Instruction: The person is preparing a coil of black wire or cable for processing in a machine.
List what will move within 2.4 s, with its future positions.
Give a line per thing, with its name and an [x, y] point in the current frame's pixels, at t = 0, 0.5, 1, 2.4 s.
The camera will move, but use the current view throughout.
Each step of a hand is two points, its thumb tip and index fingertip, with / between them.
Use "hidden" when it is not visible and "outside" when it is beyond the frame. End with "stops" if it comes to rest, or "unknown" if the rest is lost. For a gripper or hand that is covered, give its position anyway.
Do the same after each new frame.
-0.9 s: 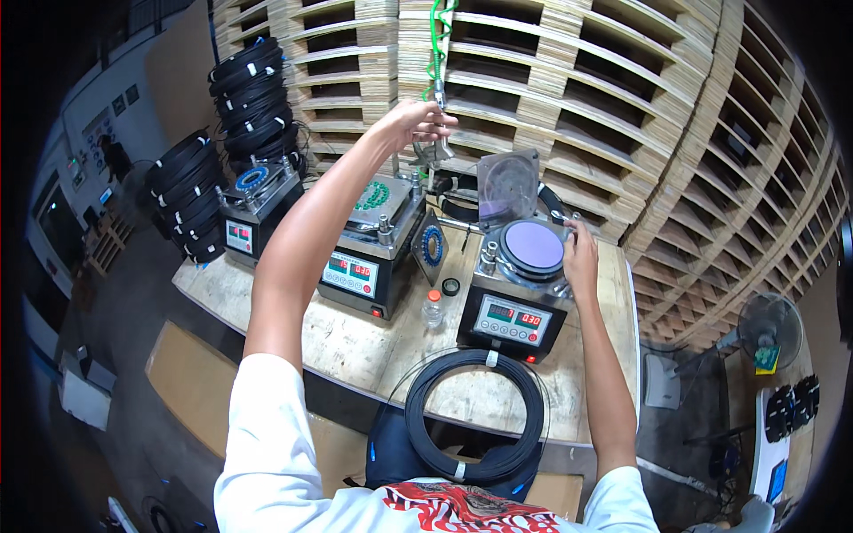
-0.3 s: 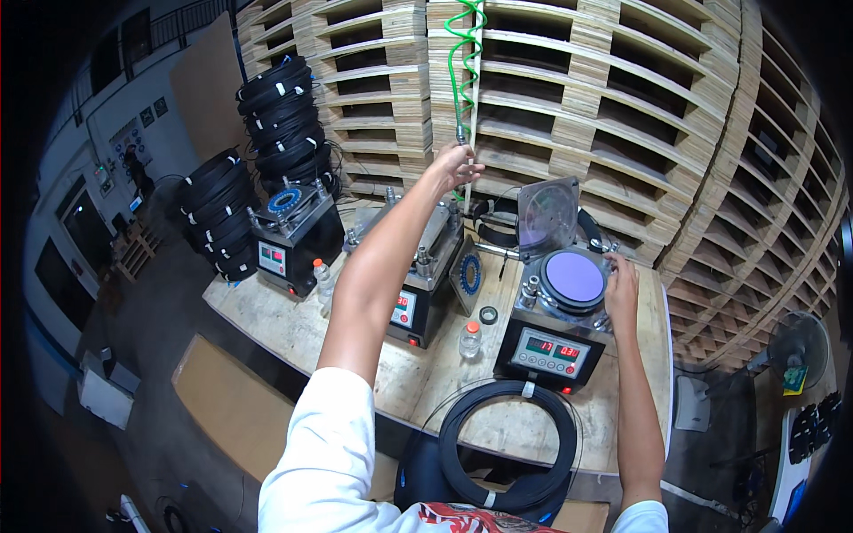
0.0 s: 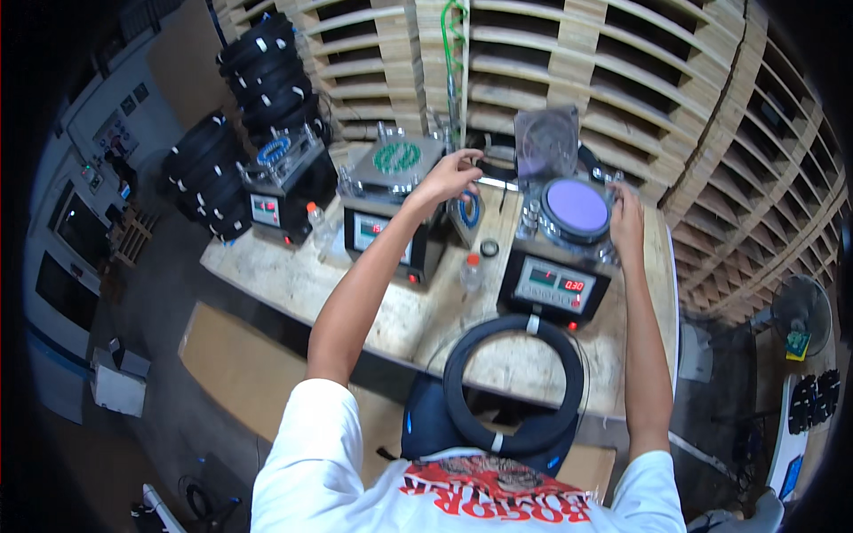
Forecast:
clear plastic bottle with orange cap: [471, 272] [474, 270] [563, 181] [607, 178]
left hand: [481, 176]/[480, 158] [483, 273]/[474, 252] [559, 176]/[548, 163] [533, 178]/[532, 148]
right hand: [622, 203]/[614, 185] [618, 203]/[611, 183] [580, 199]/[586, 171] [598, 168]/[600, 168]

